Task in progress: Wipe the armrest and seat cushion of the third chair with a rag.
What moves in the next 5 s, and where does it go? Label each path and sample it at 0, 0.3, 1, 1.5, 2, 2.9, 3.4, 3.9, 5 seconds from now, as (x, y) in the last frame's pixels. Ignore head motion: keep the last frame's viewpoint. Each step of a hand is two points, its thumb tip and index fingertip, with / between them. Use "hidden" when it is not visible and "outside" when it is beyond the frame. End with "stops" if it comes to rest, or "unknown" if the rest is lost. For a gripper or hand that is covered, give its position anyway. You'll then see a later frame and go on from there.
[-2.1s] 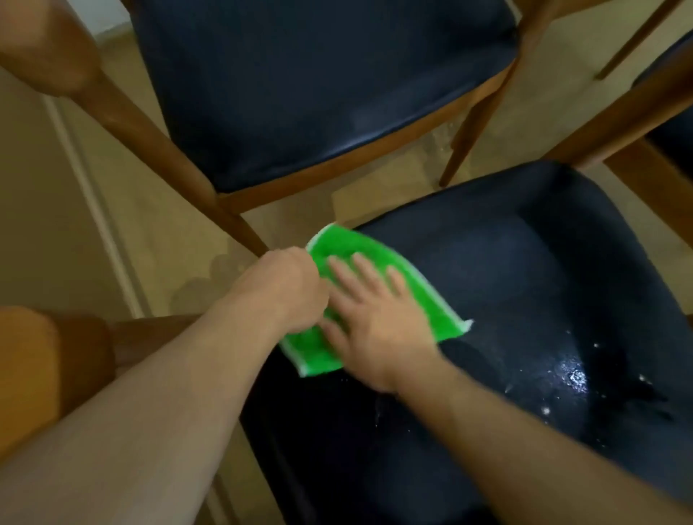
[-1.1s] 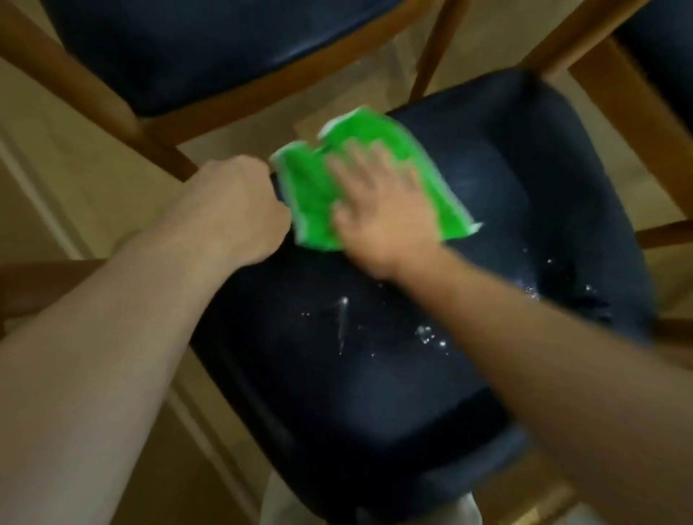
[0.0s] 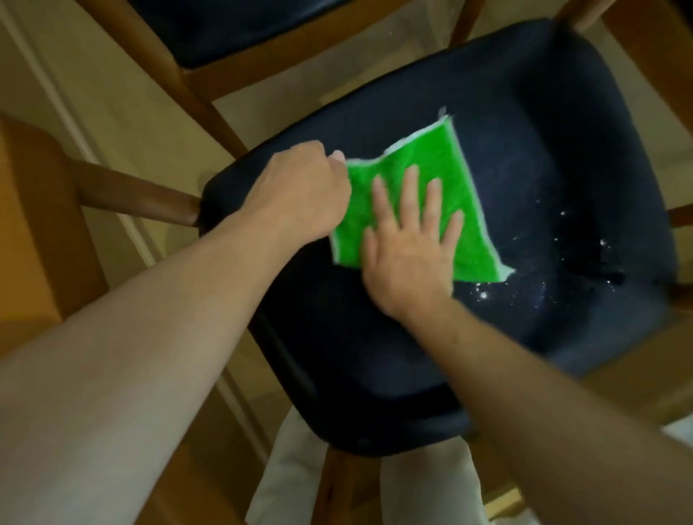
green rag with white trim: (414, 208) (375, 275) (418, 318) (501, 285) (464, 219) (290, 201) (318, 333) (323, 336) (551, 142)
left hand: (336, 143)/(324, 172) (355, 207)/(334, 212) (443, 255)/(406, 220) (413, 250)/(377, 214) (291, 249)/(261, 194) (75, 124)/outside (108, 152)/(58, 15) (112, 156)/(76, 36) (341, 211)/(329, 152)
right hand: (369, 228)/(383, 174) (342, 310)/(328, 259) (382, 358)/(378, 303) (441, 297)/(487, 252) (409, 222)/(442, 173) (210, 235)/(209, 178) (306, 389)/(280, 353) (300, 401)/(279, 355) (500, 144)/(526, 99)

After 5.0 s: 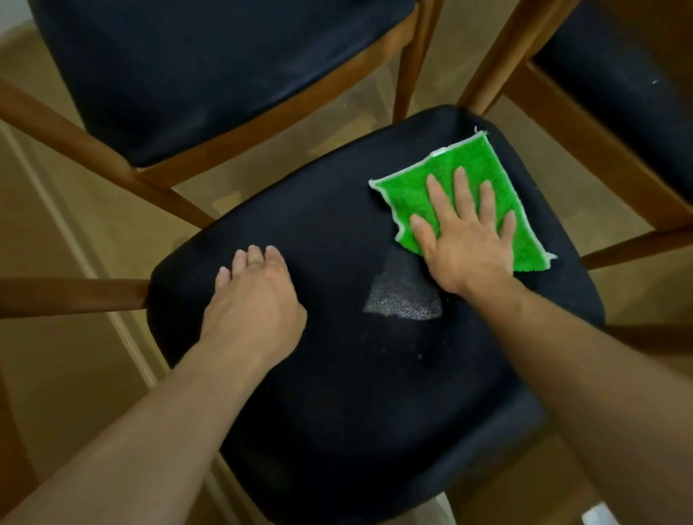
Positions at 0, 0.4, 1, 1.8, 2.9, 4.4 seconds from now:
green rag with white trim: (463, 208) (343, 394) (457, 412) (354, 433) (566, 256) (320, 436)
left hand: (275, 287)/(262, 234) (349, 262)/(315, 221) (389, 299)/(367, 231) (391, 316)/(368, 250) (386, 315)/(360, 237) (247, 257)/(224, 241)
right hand: (419, 213)/(438, 173) (307, 442)/(313, 380) (414, 390)/(460, 378) (325, 418)/(348, 385) (539, 225)/(567, 230) (314, 457)/(297, 411)

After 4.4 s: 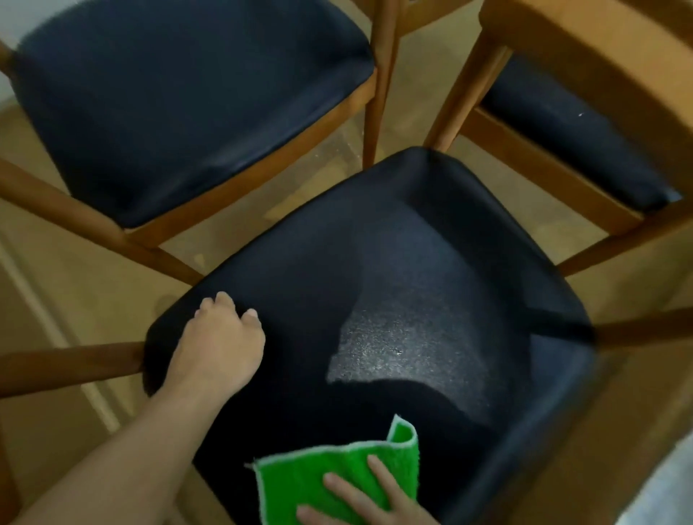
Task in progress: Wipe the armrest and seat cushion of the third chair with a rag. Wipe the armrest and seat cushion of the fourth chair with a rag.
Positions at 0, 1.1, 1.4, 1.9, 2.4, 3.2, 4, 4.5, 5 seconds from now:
green rag with white trim: (341, 485) outside hidden hidden hidden outside outside outside outside
left hand: (249, 303)/(222, 291) outside unknown
right hand: (337, 510)/(313, 461) outside unknown

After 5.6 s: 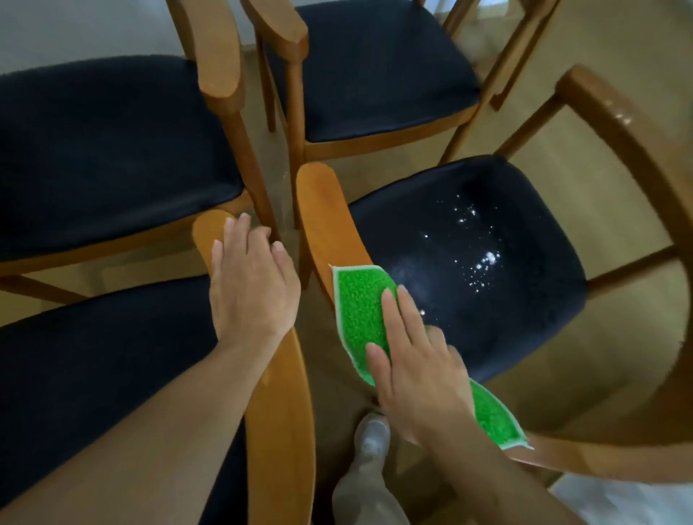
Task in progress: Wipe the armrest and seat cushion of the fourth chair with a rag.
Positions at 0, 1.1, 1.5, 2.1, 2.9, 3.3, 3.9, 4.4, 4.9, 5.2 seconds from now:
green rag with white trim: (409, 355) (406, 345) (388, 324) (345, 272) (347, 269) (363, 289) (338, 246) (463, 412) (531, 447) (662, 449)
left hand: (273, 240)/(263, 228) (320, 249)/(309, 215) (313, 246)/(307, 215) (316, 247)/(309, 220) (316, 245)/(304, 217) (312, 244)/(296, 219) (302, 238)/(290, 209) (299, 255)/(286, 227) (516, 338)/(502, 299) (555, 377)/(537, 343)
right hand: (369, 345)/(387, 287) (367, 290)/(384, 303) (345, 271)/(374, 287) (329, 215)/(352, 239) (334, 215)/(349, 238) (319, 255)/(361, 231) (295, 248)/(304, 187) (430, 406)/(447, 375) (482, 401)/(489, 424) (625, 401)/(643, 443)

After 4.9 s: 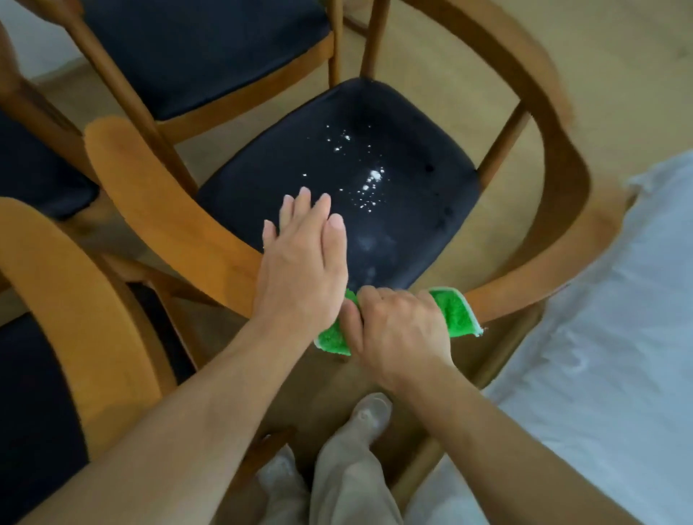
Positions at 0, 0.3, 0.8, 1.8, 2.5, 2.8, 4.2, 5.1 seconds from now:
green rag with white trim: (398, 320) (517, 276) (539, 258) (564, 206) (545, 150) (542, 138) outside outside
left hand: (330, 213)/(324, 186) (393, 243)/(385, 223) (483, 229)/(466, 208) (617, 102)/(596, 114) (594, 86)/(562, 79) (594, 78)/(571, 53) outside (354, 12)/(342, 35)
right hand: (338, 295)/(360, 316) (475, 245)/(503, 279) (515, 219)/(534, 256) (542, 187)/(560, 133) (530, 124)/(555, 93) (529, 115)/(559, 78) outside outside

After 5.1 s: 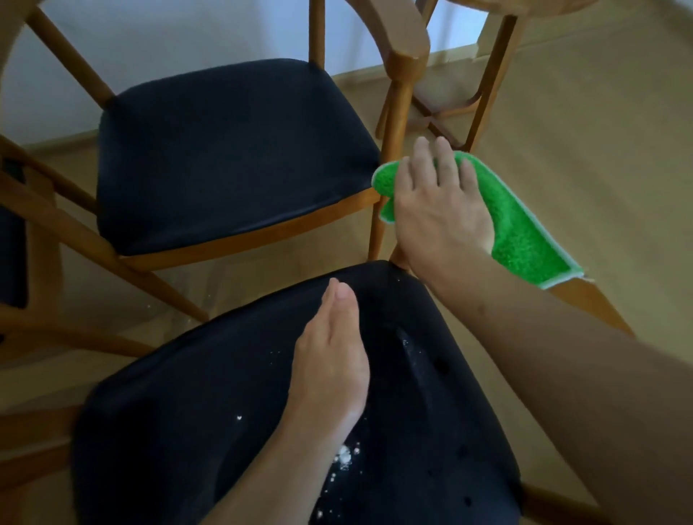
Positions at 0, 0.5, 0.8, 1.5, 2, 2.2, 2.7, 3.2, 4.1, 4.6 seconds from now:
green rag with white trim: (476, 219) (374, 333) (359, 356) (292, 381) (393, 298) (352, 337) (349, 322) outside outside (162, 497)
left hand: (341, 284)/(337, 272) (196, 393)/(138, 365) (181, 457)/(138, 374) (175, 458)/(146, 377) (175, 457)/(140, 373) (176, 458)/(144, 377) (177, 462)/(138, 377) (175, 455)/(150, 379) (152, 413)/(128, 383) outside
right hand: (412, 194)/(411, 143) (345, 334)/(358, 299) (315, 352)/(330, 313) (246, 384)/(254, 341) (355, 282)/(369, 257) (311, 330)/(325, 297) (319, 326)/(318, 293) outside/(201, 523) outside outside/(89, 495)

